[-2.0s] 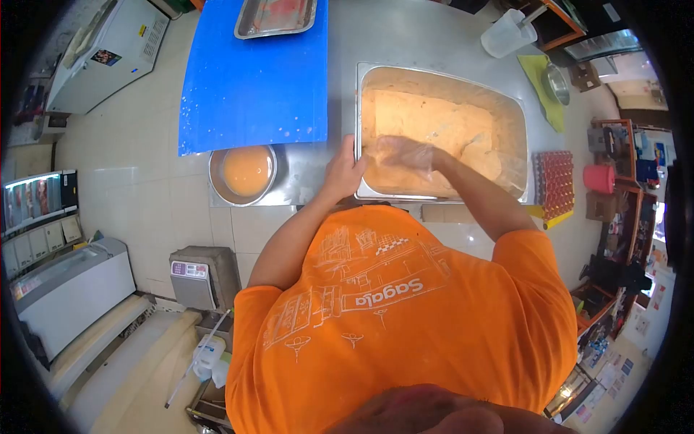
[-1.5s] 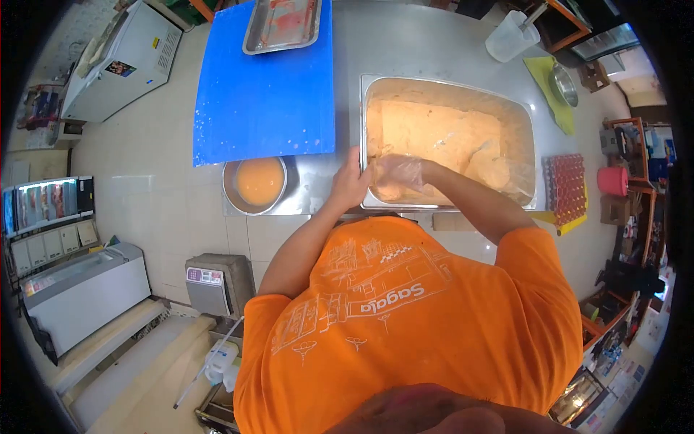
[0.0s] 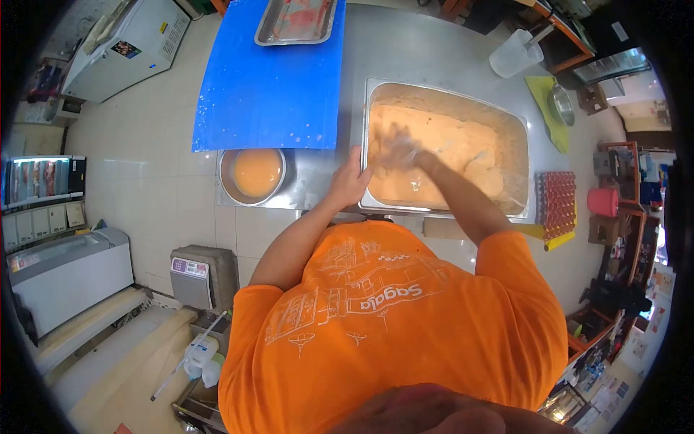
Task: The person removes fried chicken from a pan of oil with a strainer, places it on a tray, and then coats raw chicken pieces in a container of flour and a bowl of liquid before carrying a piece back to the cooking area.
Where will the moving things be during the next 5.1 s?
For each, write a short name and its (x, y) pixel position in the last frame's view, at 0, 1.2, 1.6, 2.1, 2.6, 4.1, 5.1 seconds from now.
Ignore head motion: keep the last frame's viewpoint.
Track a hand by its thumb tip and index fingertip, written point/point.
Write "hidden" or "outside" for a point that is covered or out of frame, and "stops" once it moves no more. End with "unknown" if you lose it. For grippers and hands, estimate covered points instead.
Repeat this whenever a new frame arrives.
long flour-coated chicken piece: (384, 146) (385, 146) (389, 139) (377, 183) (397, 138) (377, 183) (378, 186)
right hand: (377, 165)/(380, 132) (395, 188)/(402, 182) (386, 161)/(386, 145) (384, 192)/(379, 181) (399, 156)/(391, 143) (374, 190)/(377, 188) (380, 193)/(381, 185)

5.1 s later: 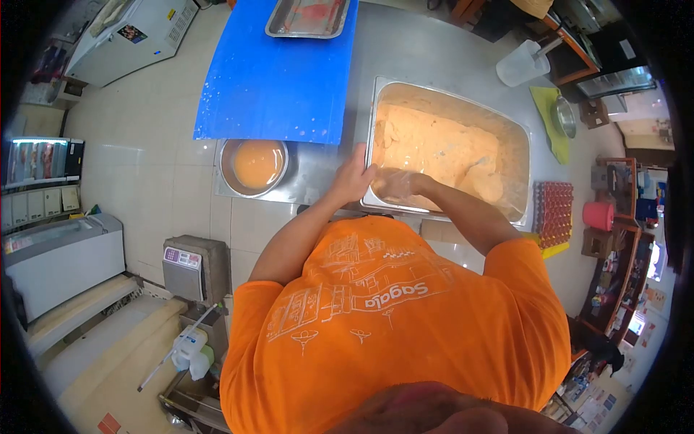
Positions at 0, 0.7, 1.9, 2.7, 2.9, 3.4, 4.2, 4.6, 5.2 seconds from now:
long flour-coated chicken piece: (381, 184) (383, 179) (383, 186) (381, 184) (384, 165) (384, 142) (409, 133) (401, 134) (377, 178)
left hand: (373, 166)/(367, 150) (374, 165)/(369, 148) (373, 165)/(368, 149) (375, 165)/(370, 149) (374, 165)/(370, 149) (372, 165)/(368, 150) (372, 166)/(367, 149) (358, 169)/(354, 160) (371, 185)/(359, 179)
right hand: (382, 192)/(383, 183) (382, 180)/(381, 174) (387, 195)/(383, 187) (373, 191)/(379, 194) (382, 173)/(382, 166) (379, 167)/(379, 142) (410, 150)/(406, 132) (409, 142)/(413, 141) (374, 194)/(381, 189)

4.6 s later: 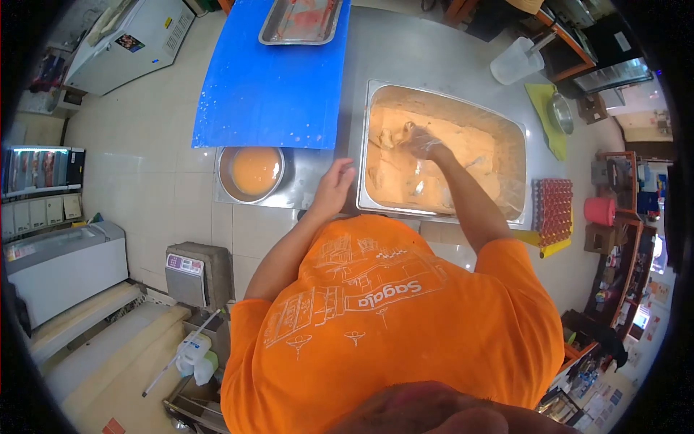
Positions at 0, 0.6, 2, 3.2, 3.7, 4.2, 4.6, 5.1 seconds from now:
long flour-coated chicken piece: (395, 137) (373, 181) (400, 140) (373, 158) (398, 132) (387, 184) (386, 150) (374, 182)
left hand: (352, 173)/(349, 164) (366, 188)/(354, 183) stops
right hand: (404, 145)/(408, 143) (370, 197)/(377, 192) (395, 143)/(399, 142) (374, 176)/(369, 158) (391, 142)/(394, 134) (394, 190)/(392, 186) (389, 162)/(393, 157) (380, 189)/(375, 181)

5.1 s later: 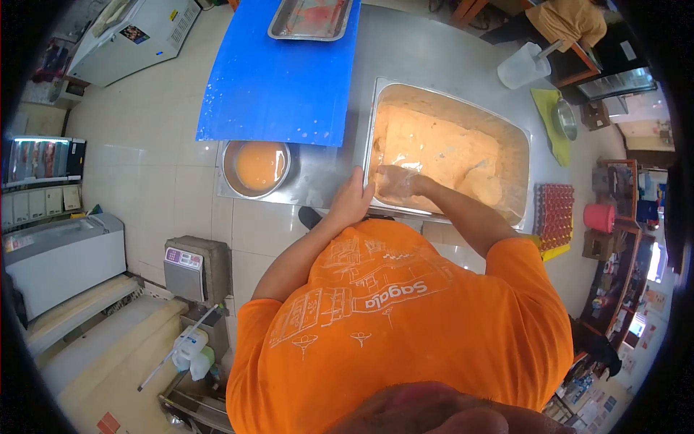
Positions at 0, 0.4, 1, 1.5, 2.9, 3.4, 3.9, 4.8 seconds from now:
long flour-coated chicken piece: (381, 180) (380, 151) (386, 180) (415, 140) (411, 145) (414, 154) (440, 144) (502, 158)
left hand: (372, 184)/(361, 179) (371, 184)/(361, 180) (372, 185)/(361, 179) (372, 185)/(361, 179) (300, 253)/(301, 251) (301, 283)/(303, 283) (297, 278)/(298, 275) (275, 277)/(276, 270)
right hand: (386, 188)/(381, 179) (380, 161)/(376, 144) (388, 184)/(387, 177) (413, 146)/(414, 142) (419, 149)/(420, 143) (427, 160)/(430, 156) (458, 150)/(459, 148) (515, 144)/(518, 143)

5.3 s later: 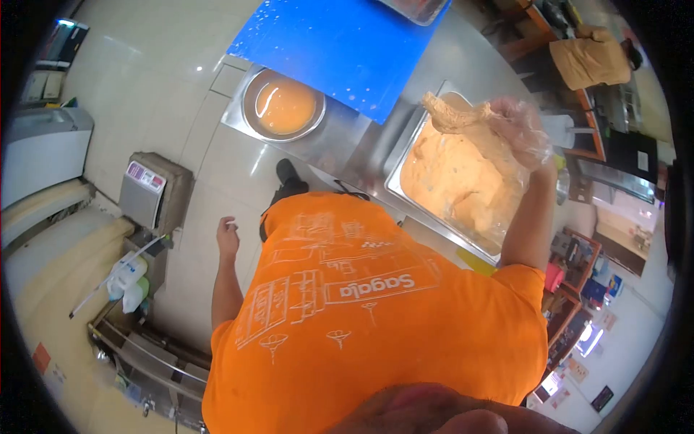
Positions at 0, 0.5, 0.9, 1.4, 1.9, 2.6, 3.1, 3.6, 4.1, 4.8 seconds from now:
long flour-coated chicken piece: (453, 115) (336, 107) (295, 113) (295, 104) (294, 105) (282, 104) (292, 100) (442, 146) (426, 132) (433, 137)
small flour-coated chicken piece: (411, 150) (411, 150) (411, 150) (411, 150) (411, 150) (411, 150) (411, 150) (411, 150) (411, 150) (398, 160)
left hand: (232, 227)/(234, 220) (215, 206)/(217, 199) (211, 228)/(212, 222) (211, 227)/(213, 220) (215, 234)/(216, 227) (217, 234)/(218, 227) (225, 231)/(226, 224) (239, 214)/(240, 206) (262, 244)/(263, 236) (259, 229)/(259, 223)
right hand: (489, 120)/(490, 117) (353, 100)/(359, 101) (305, 111)/(309, 112) (303, 94)/(302, 97) (289, 127)/(287, 128) (269, 96)/(278, 95) (291, 86)/(298, 87) (465, 134)/(472, 140) (432, 147)/(431, 145) (398, 165)/(401, 160)

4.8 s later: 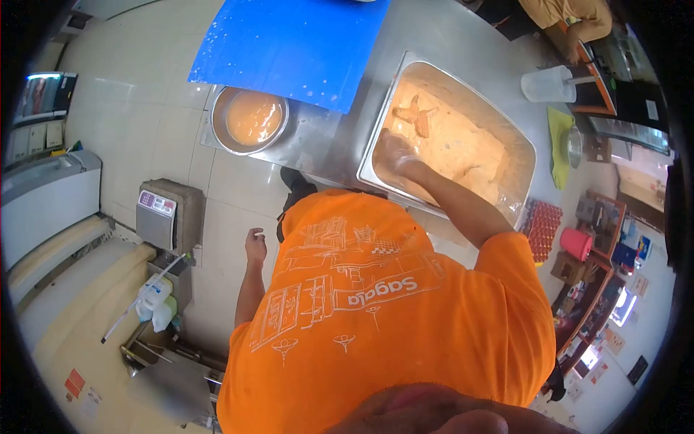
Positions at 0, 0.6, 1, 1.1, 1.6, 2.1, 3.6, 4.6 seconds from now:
small flour-coated chicken piece: (383, 146) (403, 133) (401, 144) (405, 142) (401, 173) (305, 108) (254, 118) (257, 118)
left hand: (261, 237)/(261, 231) (246, 236)/(247, 229) (254, 232)/(255, 225) (257, 232)/(258, 225) (261, 232)/(263, 226) (219, 212)/(217, 206) (191, 233)/(192, 228) (185, 231)/(186, 225)
right hand: (381, 152)/(384, 146) (401, 129)/(399, 123) (403, 149)/(398, 148) (404, 158)/(396, 155) (409, 177)/(406, 173) (316, 102)/(316, 98) (256, 117)/(255, 108) (262, 120)/(260, 118)

